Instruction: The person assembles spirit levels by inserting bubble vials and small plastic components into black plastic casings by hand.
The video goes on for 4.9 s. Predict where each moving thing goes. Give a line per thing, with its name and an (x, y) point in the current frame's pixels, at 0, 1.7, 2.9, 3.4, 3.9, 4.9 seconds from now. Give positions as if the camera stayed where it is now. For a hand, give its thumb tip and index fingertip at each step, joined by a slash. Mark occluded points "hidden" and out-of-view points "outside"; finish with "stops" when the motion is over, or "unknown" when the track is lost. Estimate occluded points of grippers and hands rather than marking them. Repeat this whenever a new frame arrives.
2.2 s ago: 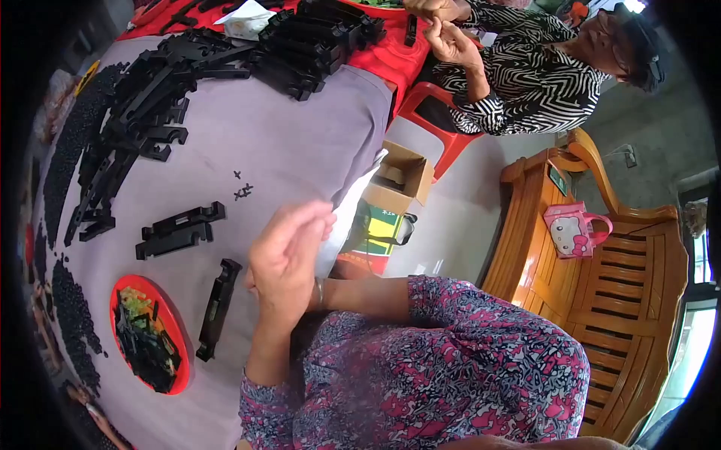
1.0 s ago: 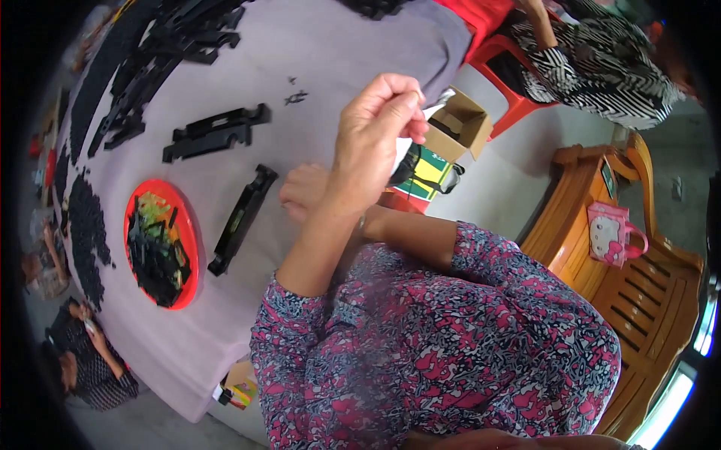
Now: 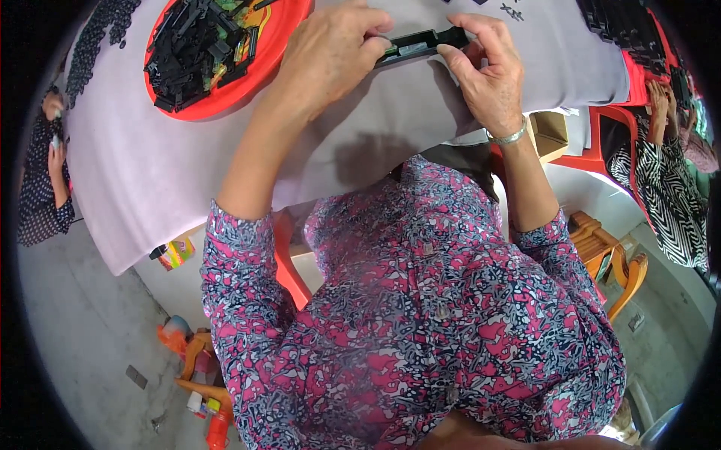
long black spirit level casing with green vial: (403, 47) (398, 67) (411, 78) (414, 89) (424, 104) (452, 108)
left hand: (379, 39)/(382, 30) (365, 93)/(365, 63) (405, 14)/outside (402, 23)/outside (412, 31)/(413, 6) (454, 41)/(452, 30)
right hand: (444, 47)/(450, 21) (450, 55)/(451, 32) (414, 58)/(426, 65) (410, 72)/(417, 69) (415, 81)/(424, 79) (446, 90)/(454, 88)

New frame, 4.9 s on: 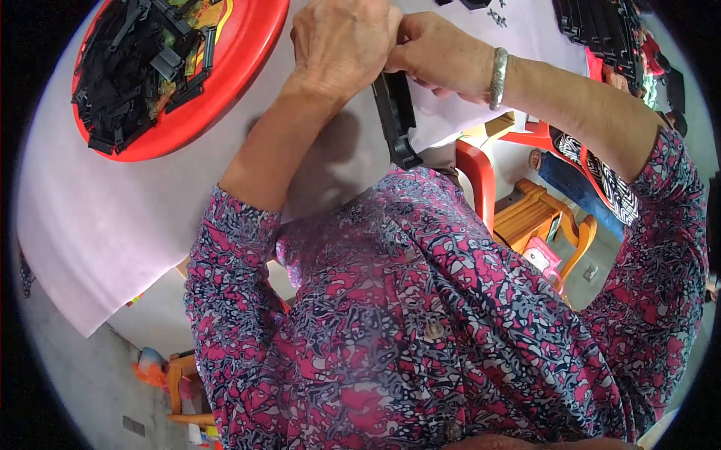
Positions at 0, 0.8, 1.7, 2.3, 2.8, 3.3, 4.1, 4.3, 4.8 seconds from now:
long black spirit level casing with green vial: (389, 81) (350, 75) (331, 65) (312, 42) (284, 42) (244, 35) (244, 35) (244, 35) (251, 32)
left hand: (385, 5)/outside outside outside (312, 75)/(304, 77) (283, 74)/(278, 55) (297, 125)/(293, 92) (284, 122)/(256, 94) (251, 97)/(185, 70) (254, 85)/(229, 55)
right hand: (379, 63)/(389, 61) (345, 63)/(360, 63) (342, 60)/(361, 63) (362, 40)/(369, 48) (350, 53)/(355, 56) (324, 66)/(333, 65) (323, 168)/(312, 150) (329, 160)/(319, 147) (312, 12)/outside

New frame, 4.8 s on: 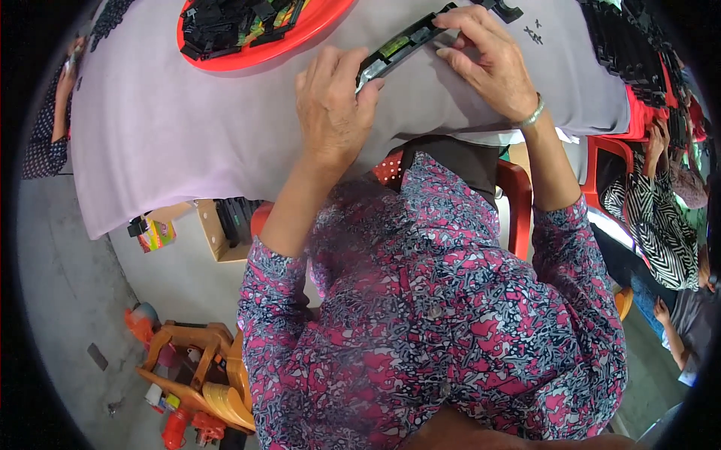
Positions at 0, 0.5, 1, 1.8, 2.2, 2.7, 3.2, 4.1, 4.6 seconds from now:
long black spirit level casing with green vial: (399, 48) (405, 60) (416, 77) (399, 80) (408, 75) (431, 76) (436, 77) (429, 80) (416, 76)
left hand: (377, 86)/(366, 54) (374, 89)/(369, 59) (377, 93)/(385, 63) (385, 97)/(392, 67) (383, 91)/(387, 61) (415, 66)/(420, 43) (413, 69)/(419, 61) (407, 71)/(412, 64) (382, 70)/(391, 49)
right hand: (443, 49)/(438, 28) (466, 59)/(475, 52) (458, 69)/(463, 62) (421, 74)/(426, 72) (421, 65)/(419, 64) (455, 93)/(459, 63) (449, 95)/(463, 71) (447, 95)/(449, 66) (447, 91)/(451, 62)

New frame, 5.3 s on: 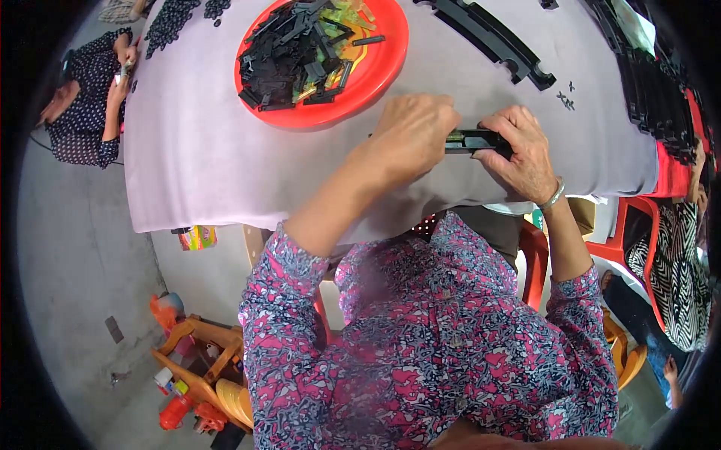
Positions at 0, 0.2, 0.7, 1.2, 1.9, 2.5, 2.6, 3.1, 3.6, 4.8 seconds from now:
long black spirit level casing with green vial: (454, 142) (458, 137) (451, 137) (456, 142) (434, 150) (434, 150) (434, 150) (434, 150) (434, 150) (440, 143)
small flat black plastic strip: (368, 40) (368, 40) (368, 40) (368, 40) (381, 39) (417, 141) (415, 143) (430, 145) (471, 133) (449, 136)
left hand: (439, 126)/(442, 129) (443, 123)/(445, 127) (420, 162)/(412, 118) (439, 157)/(434, 125) (445, 154)/(427, 121) (413, 125)/(410, 118) (404, 123)/(402, 118) (417, 130)/(413, 124) (416, 113)/(415, 95) (428, 133)/(441, 118)
right hand: (481, 154)/(488, 128) (485, 151)/(490, 124) (465, 63)/(467, 54) (383, 24)/(392, 23) (390, 35)/(396, 31) (431, 117)/(419, 114) (451, 104)/(440, 96) (447, 128)/(445, 133) (495, 125)/(491, 132) (478, 124)/(485, 135)

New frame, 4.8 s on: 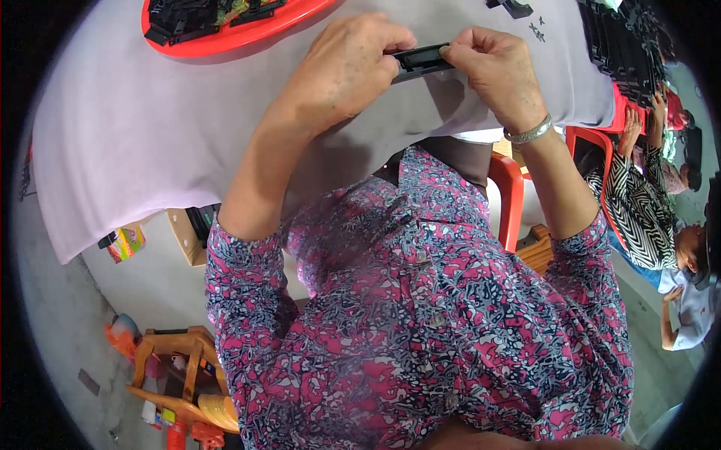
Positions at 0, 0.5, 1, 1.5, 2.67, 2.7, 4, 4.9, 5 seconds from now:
long black spirit level casing with green vial: (415, 64) (408, 68) (407, 67) (421, 64) (446, 62) (447, 62) (440, 55) stops
small flat black plastic strip: (422, 56) (426, 57) (424, 56) (429, 55) (440, 58) (440, 59) (423, 50) stops
left hand: (385, 57)/(399, 40) (391, 55)/(403, 54) (393, 53)/(403, 55) (402, 56)/(403, 53) (431, 60)/(416, 49) (433, 60)/(419, 48) (415, 49)/(403, 40) stops
right hand: (446, 48)/(453, 61) (455, 50)/(460, 64) (452, 49)/(456, 57) (452, 50)/(454, 53) (447, 89)/(445, 68) (447, 90)/(444, 68) (436, 83)/(431, 59) (441, 46)/(435, 45) (440, 46)/(436, 45)

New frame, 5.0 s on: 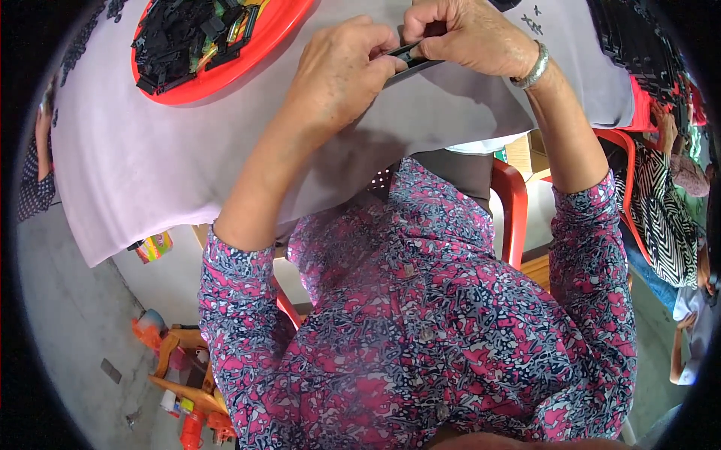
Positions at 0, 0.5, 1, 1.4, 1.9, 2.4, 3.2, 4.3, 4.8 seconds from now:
long black spirit level casing with green vial: (406, 58) (403, 62) (407, 61) (406, 62) (407, 62) (405, 60) (368, 82) stops
small flat black plastic strip: (403, 55) (401, 57) (406, 57) (404, 58) (406, 56) (402, 55) (368, 80) (373, 72) (367, 72)
left hand: (392, 63)/(383, 53) (388, 62)/(378, 56) (392, 63)/(381, 56) (393, 63)/(380, 57) (391, 58)/(383, 52) (390, 60)/(381, 56) (339, 88)/(344, 67) (357, 81)/(362, 65) (350, 79)/(352, 66)
right hand: (420, 50)/(415, 49) (419, 50)/(415, 49) (421, 53)/(417, 51) (418, 53)/(414, 50) (416, 52)/(417, 51) (409, 51)/(414, 51) (404, 58)/(410, 55) (387, 68)/(389, 69) (382, 66)/(392, 67)

